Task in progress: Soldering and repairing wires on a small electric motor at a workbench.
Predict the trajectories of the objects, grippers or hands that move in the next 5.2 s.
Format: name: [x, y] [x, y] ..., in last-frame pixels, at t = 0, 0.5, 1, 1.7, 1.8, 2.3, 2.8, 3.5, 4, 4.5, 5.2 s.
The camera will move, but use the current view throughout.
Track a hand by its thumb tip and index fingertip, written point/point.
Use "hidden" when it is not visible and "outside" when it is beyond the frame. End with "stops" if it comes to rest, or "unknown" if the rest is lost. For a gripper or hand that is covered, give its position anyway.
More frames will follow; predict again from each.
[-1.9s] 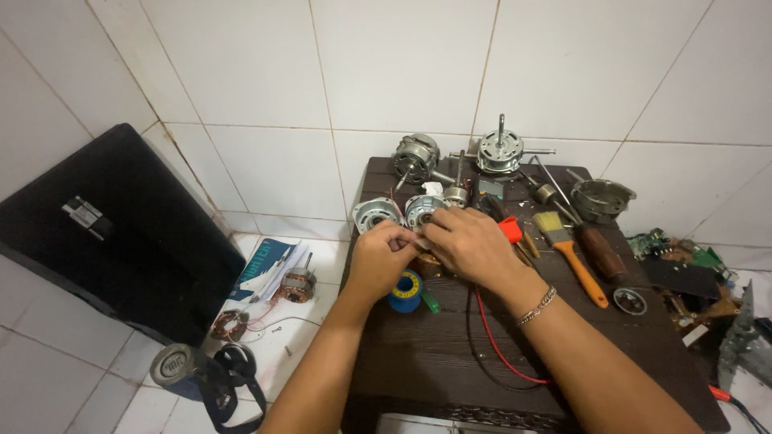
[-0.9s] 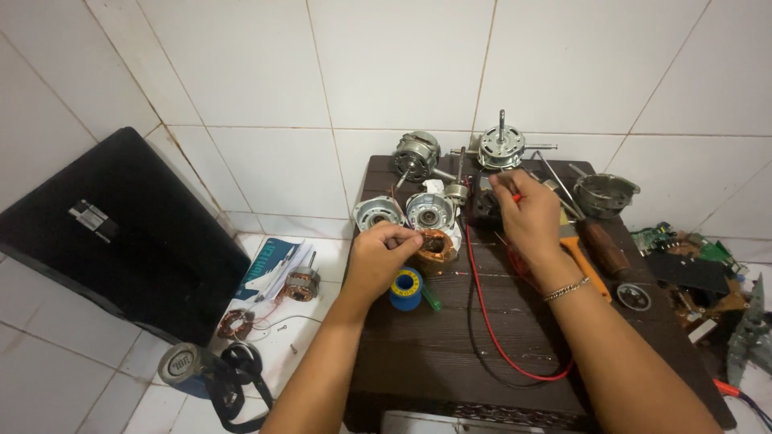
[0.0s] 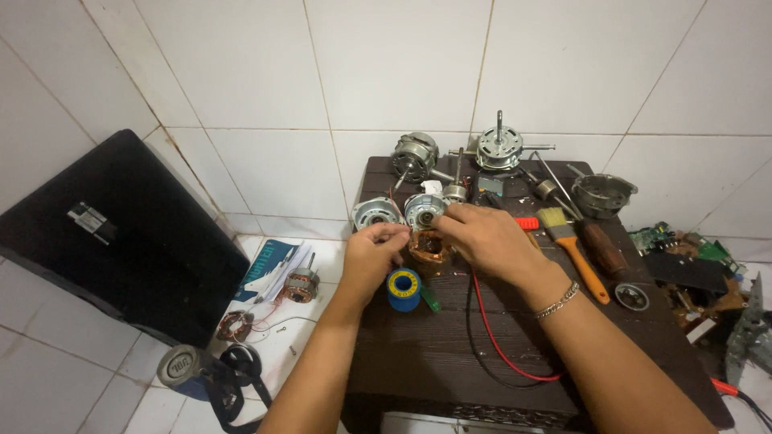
right hand: [444, 236]/[444, 230] [439, 236]/[441, 234] [433, 236]/[437, 234] [433, 233]/[435, 232] [433, 232]/[435, 229] [428, 234]/[438, 234] [431, 231]/[439, 228] [427, 233]/[434, 230] [425, 232]/[432, 231] [422, 232]/[433, 233] [433, 226]/[436, 220]

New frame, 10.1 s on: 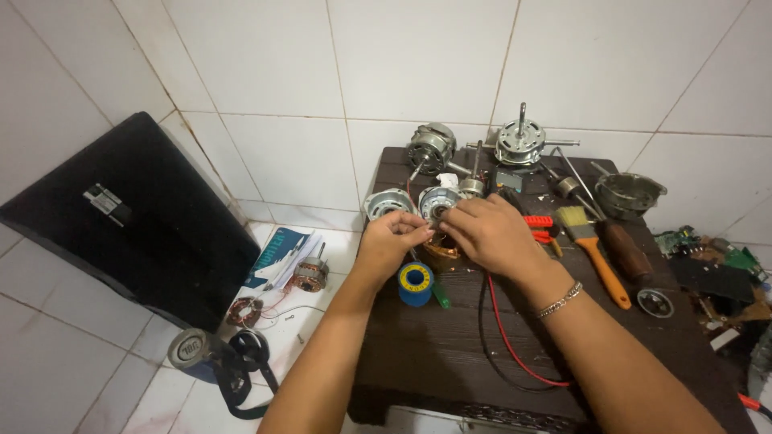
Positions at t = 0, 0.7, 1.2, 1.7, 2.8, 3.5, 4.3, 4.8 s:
orange utility knife: [536, 222] [538, 222] [538, 222] [539, 221] [549, 226] [551, 225] [546, 221] [542, 214]
right hand: [442, 227]/[453, 227] [444, 222]/[453, 222] [443, 221]/[452, 221] [444, 221]/[452, 219] [454, 216]/[457, 213] [458, 215]/[461, 213] [456, 228]/[464, 227] [458, 227]/[465, 230]

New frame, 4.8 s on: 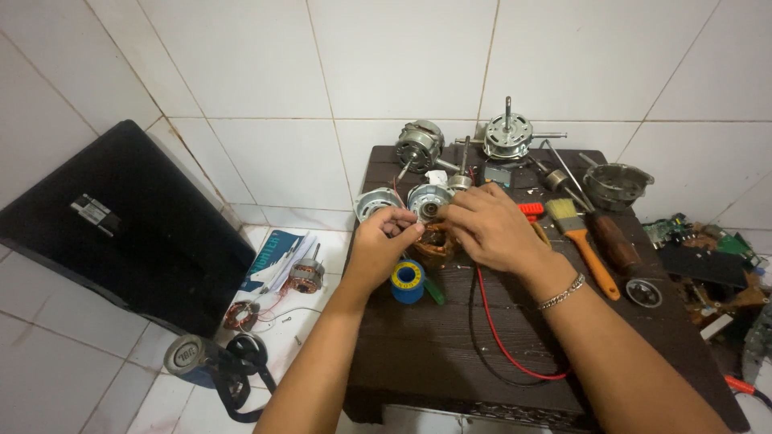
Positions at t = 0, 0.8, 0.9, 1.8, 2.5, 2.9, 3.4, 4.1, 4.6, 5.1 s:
orange utility knife: [530, 209] [514, 196] [516, 195] [517, 200] [518, 203] [574, 228] hidden hidden hidden hidden
left hand: [423, 227]/[416, 218] [423, 230]/[415, 220] [423, 230]/[415, 219] [425, 231]/[417, 220] [426, 230]/[417, 220] [413, 227]/[411, 223] [424, 237]/[422, 231] stops
right hand: [446, 225]/[453, 227] [442, 226]/[445, 226] [441, 227]/[448, 228] [439, 223]/[446, 224] [440, 224]/[444, 225] [483, 191]/[487, 188] [483, 201]/[489, 198] [438, 231]/[432, 230] [434, 231]/[440, 230] [438, 233]/[449, 234]

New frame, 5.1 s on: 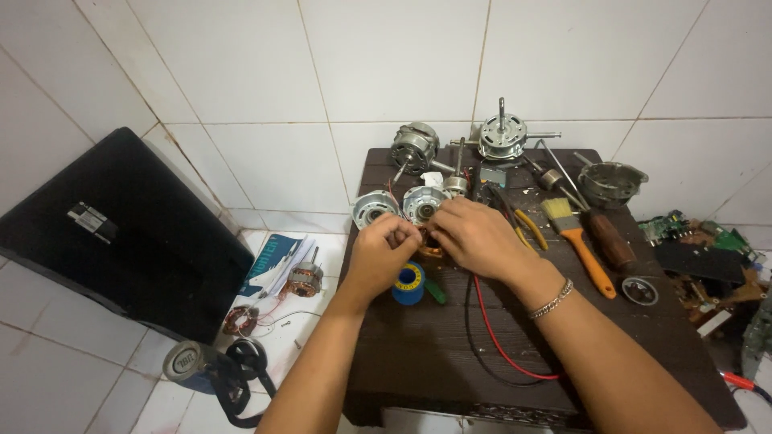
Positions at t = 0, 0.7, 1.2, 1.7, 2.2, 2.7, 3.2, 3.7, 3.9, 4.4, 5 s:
right hand: [432, 234]/[444, 235] [432, 232]/[439, 232] [431, 235]/[439, 236] [432, 236]/[440, 235] [429, 232]/[432, 231] [434, 238]/[438, 237] [429, 232]/[432, 229] [436, 230]/[434, 226] [433, 235]/[428, 232] [427, 234]/[434, 237] [430, 236]/[429, 233]

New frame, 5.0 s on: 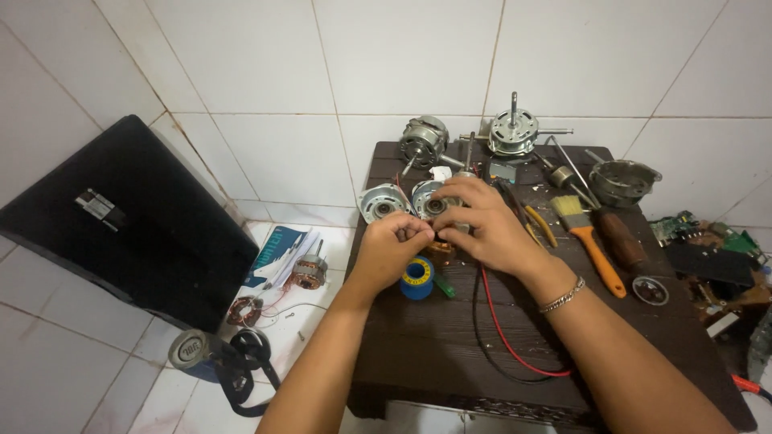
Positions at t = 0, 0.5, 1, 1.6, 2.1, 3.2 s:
left hand: [432, 234]/[430, 230] [431, 235]/[430, 230] [411, 225]/[417, 219] [424, 234]/[424, 228] [426, 227]/[424, 224] [394, 213]/[414, 220]
right hand: [439, 232]/[438, 228] [433, 233]/[439, 231] [436, 230]/[437, 226] [429, 232]/[435, 229] [431, 231]/[437, 227] [462, 206]/[445, 178]

